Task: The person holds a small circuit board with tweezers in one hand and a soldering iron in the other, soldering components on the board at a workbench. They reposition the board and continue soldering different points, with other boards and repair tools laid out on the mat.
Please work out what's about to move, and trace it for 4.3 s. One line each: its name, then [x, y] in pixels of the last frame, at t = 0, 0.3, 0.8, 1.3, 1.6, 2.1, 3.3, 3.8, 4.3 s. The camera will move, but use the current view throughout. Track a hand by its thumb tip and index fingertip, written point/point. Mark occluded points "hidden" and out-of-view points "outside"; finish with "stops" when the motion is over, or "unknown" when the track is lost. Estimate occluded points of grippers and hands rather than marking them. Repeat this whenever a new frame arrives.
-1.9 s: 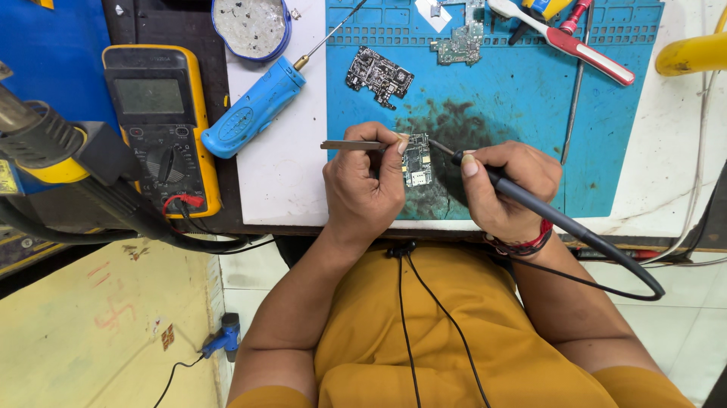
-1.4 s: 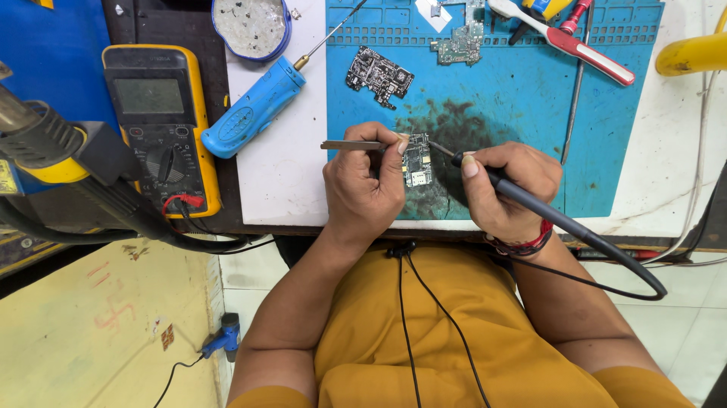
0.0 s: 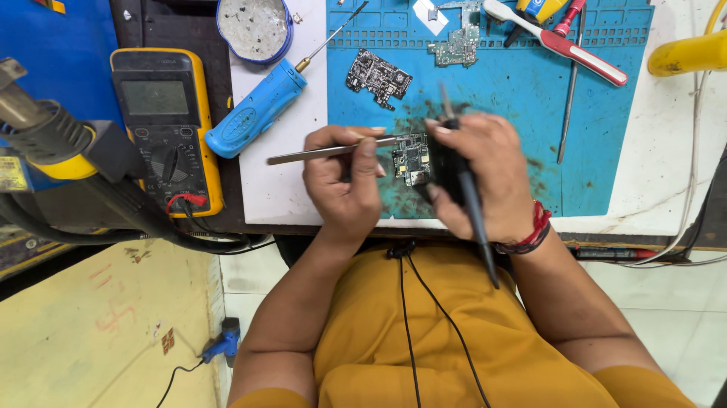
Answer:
small green circuit board: [411, 159] [410, 153] [411, 144] [420, 139] [419, 138] [421, 138] [422, 139] [405, 132] [412, 132]
metal tweezers: [337, 151] [321, 149] [322, 150] [340, 141] [342, 142] [359, 160] [367, 161] [361, 158] [358, 134]
soldering iron: [468, 187] [449, 181] [454, 176] [486, 179] [519, 197] [522, 222] [510, 214] [449, 175] [520, 207]
left hand: [370, 142]/[354, 134] [342, 140]/[327, 136] [345, 140]/[330, 136] [376, 135]/[361, 126] [381, 139]/[369, 131] [394, 154]/[383, 149] [401, 154]/[392, 150] [397, 150]/[385, 143] [398, 135]/[384, 127]
right hand: [443, 182]/[445, 137] [414, 179]/[426, 128] [419, 168]/[434, 125] [451, 146]/[481, 116] [460, 163]/[470, 148] [458, 178]/[467, 181] [458, 160]/[460, 150] [421, 164]/[433, 118] [467, 164]/[477, 154]

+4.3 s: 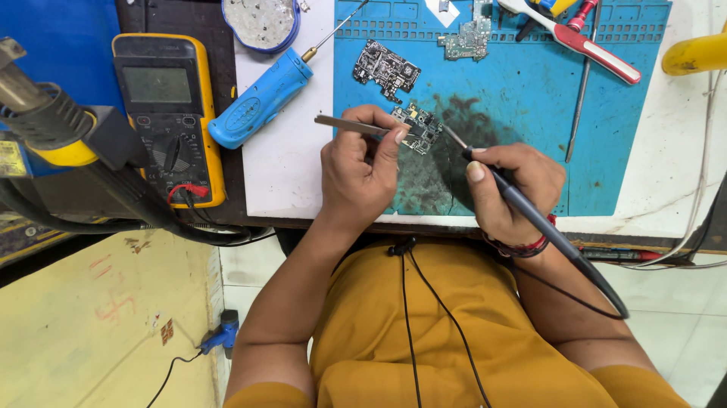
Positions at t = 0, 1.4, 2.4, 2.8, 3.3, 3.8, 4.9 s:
right hand: [472, 161]/[483, 151] [454, 176]/[467, 174] stops

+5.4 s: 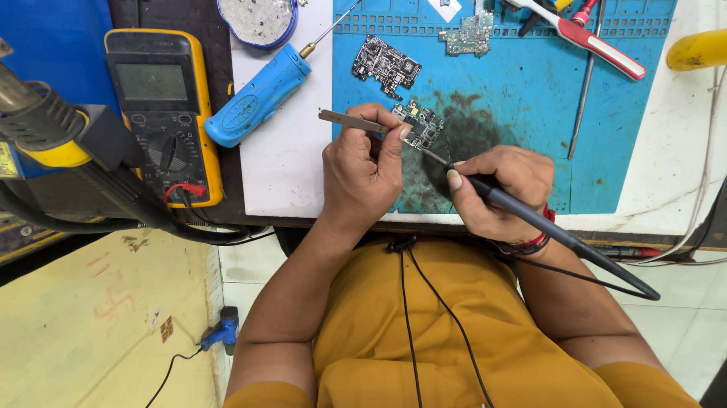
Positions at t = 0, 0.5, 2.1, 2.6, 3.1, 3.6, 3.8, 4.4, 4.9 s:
small green circuit board: [418, 125] [418, 124] [418, 125] [418, 124] [402, 131] [404, 136] [403, 137] [416, 136] [416, 136]
metal tweezers: [363, 124] [364, 124] [364, 125] [364, 124] [326, 127] [323, 132] [322, 133] [361, 128] [365, 127]
soldering iron: [519, 209] [517, 209] [516, 210] [517, 211] [446, 169] [431, 158] [425, 158] [521, 194] [526, 205]
left hand: [405, 126]/[390, 119] [405, 126]/[390, 119] [405, 126]/[391, 119] [405, 126]/[390, 120] [357, 120]/[338, 113] [355, 125]/[335, 117] [354, 125]/[334, 119] [402, 127]/[389, 121] [405, 127]/[392, 121]
right hand: [454, 172]/[465, 170] [452, 172]/[464, 170] [451, 170]/[463, 168] [454, 171]/[465, 169] [421, 157]/[424, 115] [392, 164]/[421, 100] [396, 162]/[414, 102] [472, 152]/[481, 141] [464, 160]/[471, 157]

